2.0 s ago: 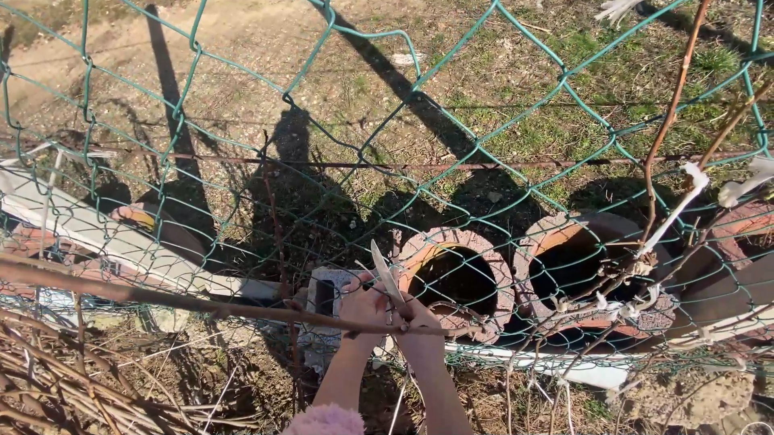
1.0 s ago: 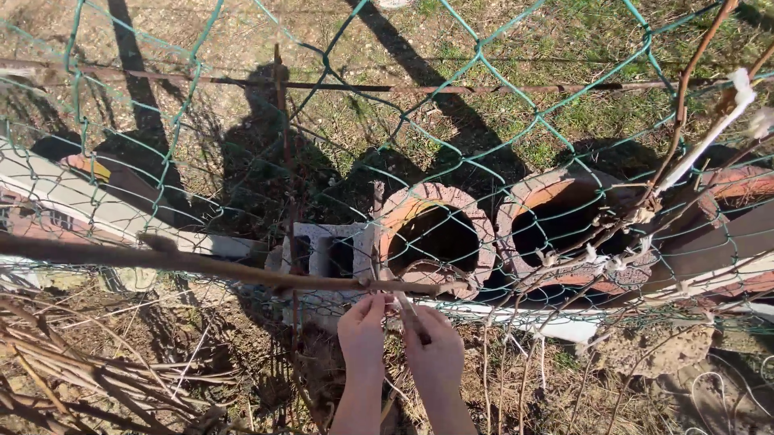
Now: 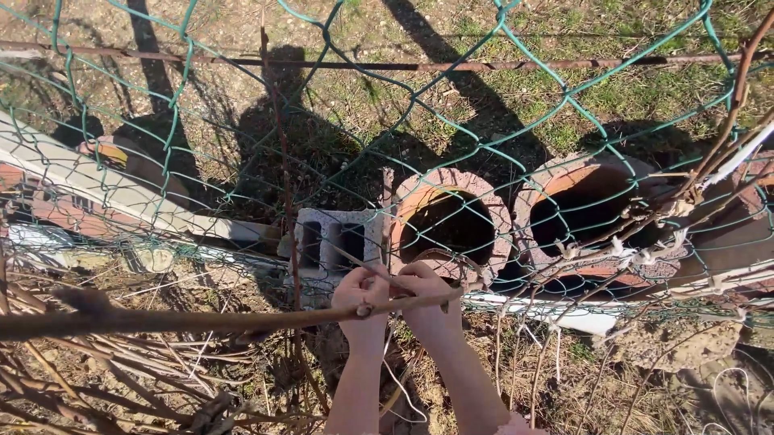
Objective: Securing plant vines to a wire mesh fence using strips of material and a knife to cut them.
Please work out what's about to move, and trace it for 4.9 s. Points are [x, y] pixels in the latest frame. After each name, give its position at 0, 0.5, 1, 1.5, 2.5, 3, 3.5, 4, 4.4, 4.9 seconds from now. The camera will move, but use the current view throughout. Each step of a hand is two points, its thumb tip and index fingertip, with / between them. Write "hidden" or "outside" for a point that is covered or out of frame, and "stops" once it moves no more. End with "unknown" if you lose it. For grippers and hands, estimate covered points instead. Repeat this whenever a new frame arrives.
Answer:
kitchen knife with black handle: [377, 273] [432, 250] [429, 252] [430, 265] [444, 262] [423, 302] [418, 309] [403, 300] [409, 260] [405, 248]
white tying strip: [389, 356] [389, 332] [384, 348] [385, 333] [387, 305] [386, 295] [391, 303] [388, 297] [383, 295] [386, 322]
left hand: [382, 269]/[389, 278] [386, 273]/[387, 286] [375, 275]/[378, 282] [382, 275]/[386, 276] [364, 251]/[362, 252] [363, 264]/[367, 266] [390, 283]/[393, 283] [394, 285]/[404, 284] [381, 286]/[372, 283] [388, 282]/[385, 282]
right hand: [394, 285]/[393, 287] [390, 269]/[388, 271] [382, 270]/[382, 267] [380, 273]/[386, 270] [413, 255]/[420, 260] [409, 291]/[406, 285] [396, 309]/[395, 306] [392, 298]/[392, 286] [405, 285]/[405, 309] [398, 286]/[402, 312]

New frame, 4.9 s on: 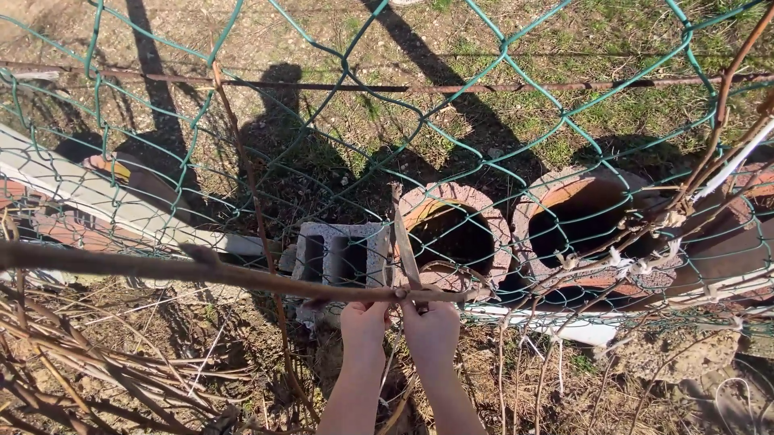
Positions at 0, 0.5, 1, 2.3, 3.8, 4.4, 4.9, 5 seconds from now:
kitchen knife with black handle: [409, 260] [427, 252] [427, 263] hidden hidden hidden hidden hidden
white tying strip: [392, 332] [389, 314] [391, 326] [417, 337] [413, 310] [423, 319] [410, 310] [416, 306]
left hand: [393, 292]/[390, 292] [388, 291]/[390, 293] [392, 295]/[389, 296] [398, 286]/[399, 284] [390, 272]/[389, 260] [399, 280]/[406, 283] [395, 282]/[390, 275] [395, 282]/[389, 274]
right hand: [403, 296]/[407, 322] [404, 281]/[388, 270] [389, 289]/[386, 291] unknown

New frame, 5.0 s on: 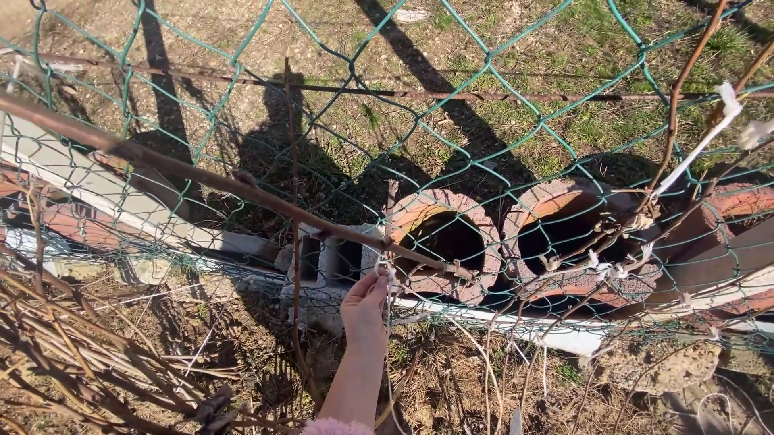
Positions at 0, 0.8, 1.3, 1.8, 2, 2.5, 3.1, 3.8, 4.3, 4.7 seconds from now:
kitchen knife with black handle: hidden [392, 296] [426, 266] [446, 290] [431, 328] [410, 299] [409, 316] [409, 336] [426, 304] [434, 318]
white tying strip: [405, 297] [385, 296] [387, 283] [391, 290] [401, 309] [392, 292] [382, 323] [384, 327] [373, 281] [372, 285]
left hand: [386, 277]/[381, 269] [388, 285]/[386, 274] [382, 280]/[383, 272] [379, 276]/[379, 271] [379, 276]/[378, 272] [384, 279]/[384, 275] [352, 270]/[355, 273] [379, 287]/[385, 295] [372, 277]/[366, 287] [377, 281]/[388, 287]
right hand: [437, 411]/[451, 390] [398, 296]/[392, 291] [398, 286]/[394, 289] [401, 301]/[396, 308] [417, 337]/[413, 332] [405, 295]/[410, 284] [400, 268]/[403, 272] [408, 337]/[408, 328] [427, 340]/[432, 331] [429, 320]/[432, 327]

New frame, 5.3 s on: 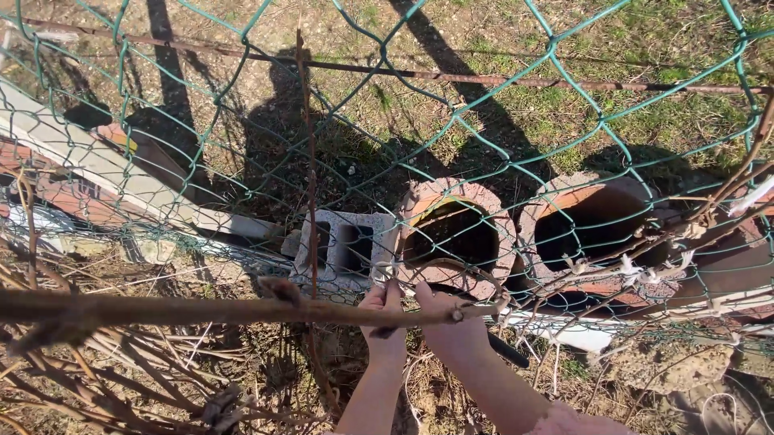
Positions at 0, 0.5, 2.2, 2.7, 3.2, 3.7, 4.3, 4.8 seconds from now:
kitchen knife with black handle: [466, 319] [466, 335] hidden hidden outside [533, 269] [515, 258] [514, 306]
white tying strip: [387, 278] [376, 273] hidden hidden hidden [491, 277] [476, 264] [461, 297]

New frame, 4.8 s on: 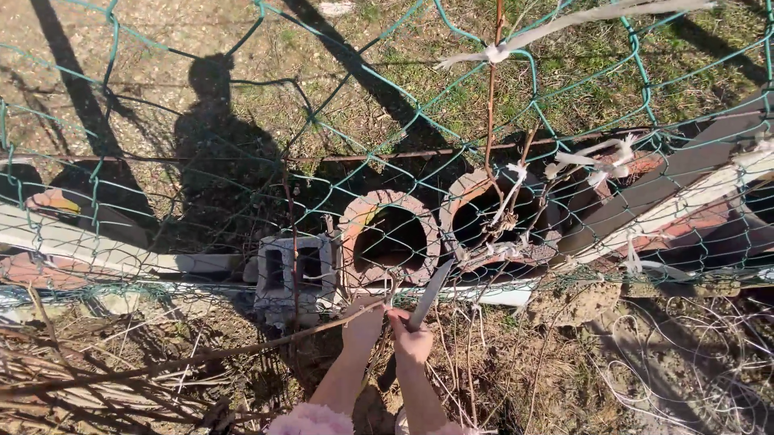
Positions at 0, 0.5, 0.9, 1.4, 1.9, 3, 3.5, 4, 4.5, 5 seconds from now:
kitchen knife with black handle: [428, 297] [419, 281] [408, 275] [414, 272] [414, 274] [429, 280] [430, 282] [448, 273] [449, 295] [434, 299]
white tying strip: [391, 298] [390, 292] [386, 283] [389, 278] [391, 278] [394, 282] [394, 287] [389, 279] [389, 274] [391, 283]
left hand: [384, 304]/[382, 300] [383, 309]/[387, 311] [377, 290]/[375, 286] [380, 290]/[381, 296] [384, 280]/[382, 289] [386, 282]/[391, 288] [385, 284]/[385, 291] [373, 276]/[372, 281] [373, 284]/[380, 288] [396, 293]/[394, 296]
right hand: [392, 316]/[392, 318] [388, 301]/[389, 301] [380, 303]/[384, 303] [391, 293]/[389, 292] [390, 293]/[391, 292] [395, 288]/[393, 286] [390, 288]/[398, 292] [418, 268]/[416, 273] [414, 284]/[411, 284] [399, 306]/[402, 301]

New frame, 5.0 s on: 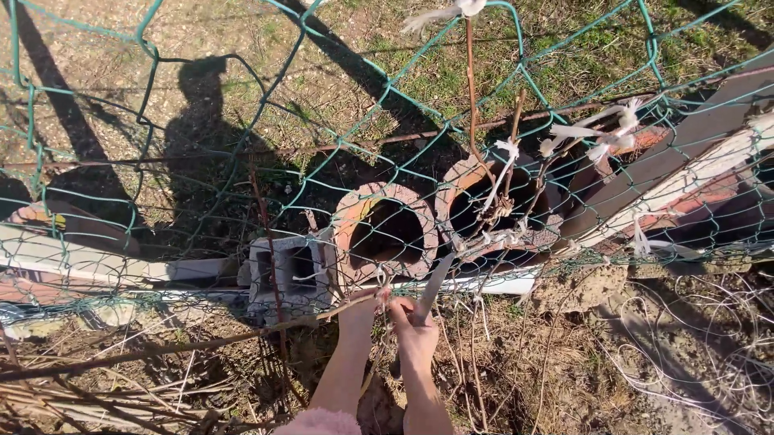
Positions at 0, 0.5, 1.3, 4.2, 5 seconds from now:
kitchen knife with black handle: [429, 295] [408, 289] [420, 274] [508, 398] [418, 269]
white tying strip: [383, 280] [387, 279] [388, 284] [403, 326] [387, 315]
left hand: [389, 291]/[387, 294] [381, 296]/[377, 289] [386, 308]/[381, 293] [381, 305]/[385, 290] [383, 295]/[383, 290]
right hand: [392, 305]/[395, 299] [392, 299]/[387, 298] [391, 295]/[389, 290] [490, 387]/[492, 378] [393, 290]/[389, 299]

